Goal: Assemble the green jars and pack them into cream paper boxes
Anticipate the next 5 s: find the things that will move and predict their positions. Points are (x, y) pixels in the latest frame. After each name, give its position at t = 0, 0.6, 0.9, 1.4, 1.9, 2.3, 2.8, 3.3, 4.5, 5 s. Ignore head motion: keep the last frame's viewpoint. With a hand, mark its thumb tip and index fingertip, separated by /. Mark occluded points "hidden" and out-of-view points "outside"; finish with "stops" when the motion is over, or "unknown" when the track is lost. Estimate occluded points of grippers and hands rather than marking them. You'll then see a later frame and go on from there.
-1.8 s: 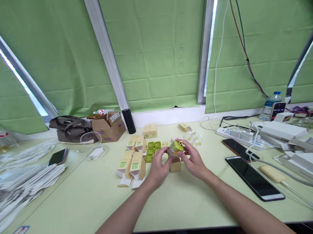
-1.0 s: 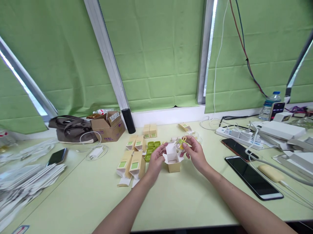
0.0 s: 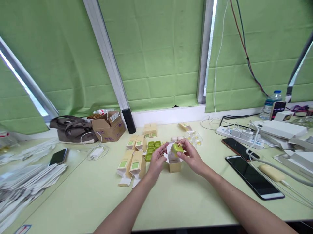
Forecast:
clear jar with green lid: (177, 150) (175, 153) (174, 156) (173, 158) (172, 158) (173, 159) (173, 161) (172, 161) hidden hidden
left hand: (166, 160)/(169, 144) (166, 160)/(169, 144) (166, 160)/(169, 144) (166, 160)/(169, 144) (166, 160)/(169, 144) (167, 160)/(169, 144) (167, 160)/(169, 143) (165, 155)/(168, 144) (170, 158)/(164, 148) (170, 158)/(166, 152)
right hand: (177, 151)/(179, 147) (175, 156)/(176, 151) (174, 159)/(175, 154) (174, 154)/(174, 156) (175, 154)/(174, 155) (173, 156)/(173, 157) (174, 155)/(173, 157) (181, 150)/(182, 146) (174, 155)/(177, 150) (173, 156)/(176, 150)

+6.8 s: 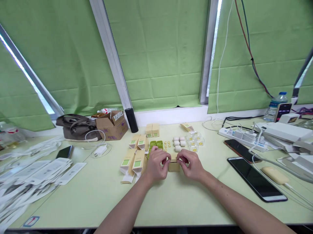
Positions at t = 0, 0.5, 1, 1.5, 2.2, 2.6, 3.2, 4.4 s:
cream paper box: (174, 165) (174, 165) (174, 164) (174, 163) (174, 161) (173, 159) (175, 158) hidden
left hand: (168, 160)/(170, 162) (169, 163)/(170, 164) (170, 163)/(169, 166) (169, 159)/(170, 161) (162, 156)/(167, 154) (163, 158)/(168, 160) (168, 156)/(168, 146) (164, 133)/(167, 128)
right hand: (180, 161)/(179, 162) (180, 162)/(179, 163) (181, 160)/(181, 165) (180, 164)/(179, 162) (182, 160)/(182, 153) (183, 155)/(181, 151) (187, 162)/(184, 160) (187, 162)/(184, 160)

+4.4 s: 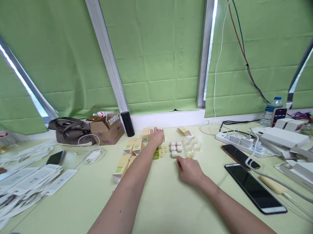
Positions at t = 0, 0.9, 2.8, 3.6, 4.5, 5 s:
green square jar lid: hidden hidden (148, 164) (170, 155) stops
left hand: (160, 138)/(163, 132) (168, 144)/(164, 131) (143, 168)/(147, 173) (159, 159)/(164, 150) (166, 159)/(166, 153) (166, 159)/(164, 162)
right hand: (184, 169)/(180, 167) (184, 169)/(180, 167) (178, 169)/(179, 169) (173, 161)/(174, 149) (175, 158)/(174, 152) (172, 163)/(172, 154)

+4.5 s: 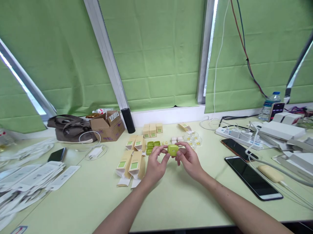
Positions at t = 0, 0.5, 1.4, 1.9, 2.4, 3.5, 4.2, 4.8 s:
green square jar lid: (173, 150) (172, 150) (163, 145) (153, 142) (153, 142) (164, 148) (167, 150) (170, 153)
small gold ring pin: hidden hidden hidden hidden (164, 151) (177, 145) (177, 143) (174, 149)
left hand: (168, 153)/(167, 147) (168, 153)/(166, 156) (161, 148)/(165, 145) (151, 144)/(151, 138) (151, 143)/(151, 139) (163, 151)/(161, 142) (169, 157)/(164, 145) (172, 160)/(166, 147)
right hand: (177, 152)/(175, 146) (174, 156)/(174, 147) (174, 151)/(172, 155) (173, 162)/(166, 158) (172, 159)/(164, 156) (178, 145)/(178, 141) (177, 146)/(177, 142) (176, 151)/(172, 150)

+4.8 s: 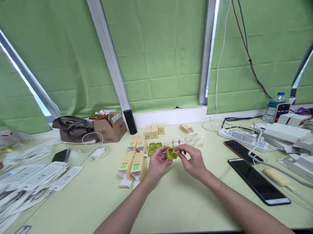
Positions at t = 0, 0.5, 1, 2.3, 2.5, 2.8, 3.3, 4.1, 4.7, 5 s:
small gold ring pin: (176, 151) (174, 154) (174, 156) (170, 152) (169, 152) stops
left hand: (174, 162)/(168, 149) (174, 162)/(169, 150) (174, 163)/(171, 150) (170, 158)/(167, 146) (172, 158)/(169, 147) (169, 157)/(164, 143) (167, 153)/(168, 154) stops
right hand: (178, 153)/(174, 152) (178, 153)/(174, 154) (178, 155)/(172, 156) (178, 157)/(174, 146) (175, 159)/(171, 146) stops

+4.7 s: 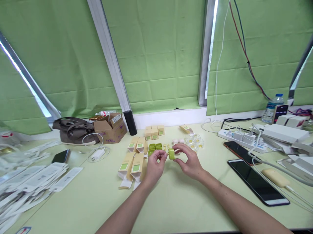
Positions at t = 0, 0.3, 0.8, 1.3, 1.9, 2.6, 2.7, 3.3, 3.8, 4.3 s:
small gold ring pin: (167, 153) (167, 153) (167, 152) (173, 151) (172, 153) hidden hidden hidden hidden hidden
left hand: (168, 153)/(167, 156) (167, 153)/(166, 155) (166, 151)/(165, 153) (169, 157)/(167, 146) (171, 159)/(170, 149) stops
right hand: (176, 158)/(173, 150) (175, 158)/(173, 149) (176, 157)/(173, 148) (177, 156)/(173, 144) (177, 159)/(173, 152) (177, 160)/(169, 156) stops

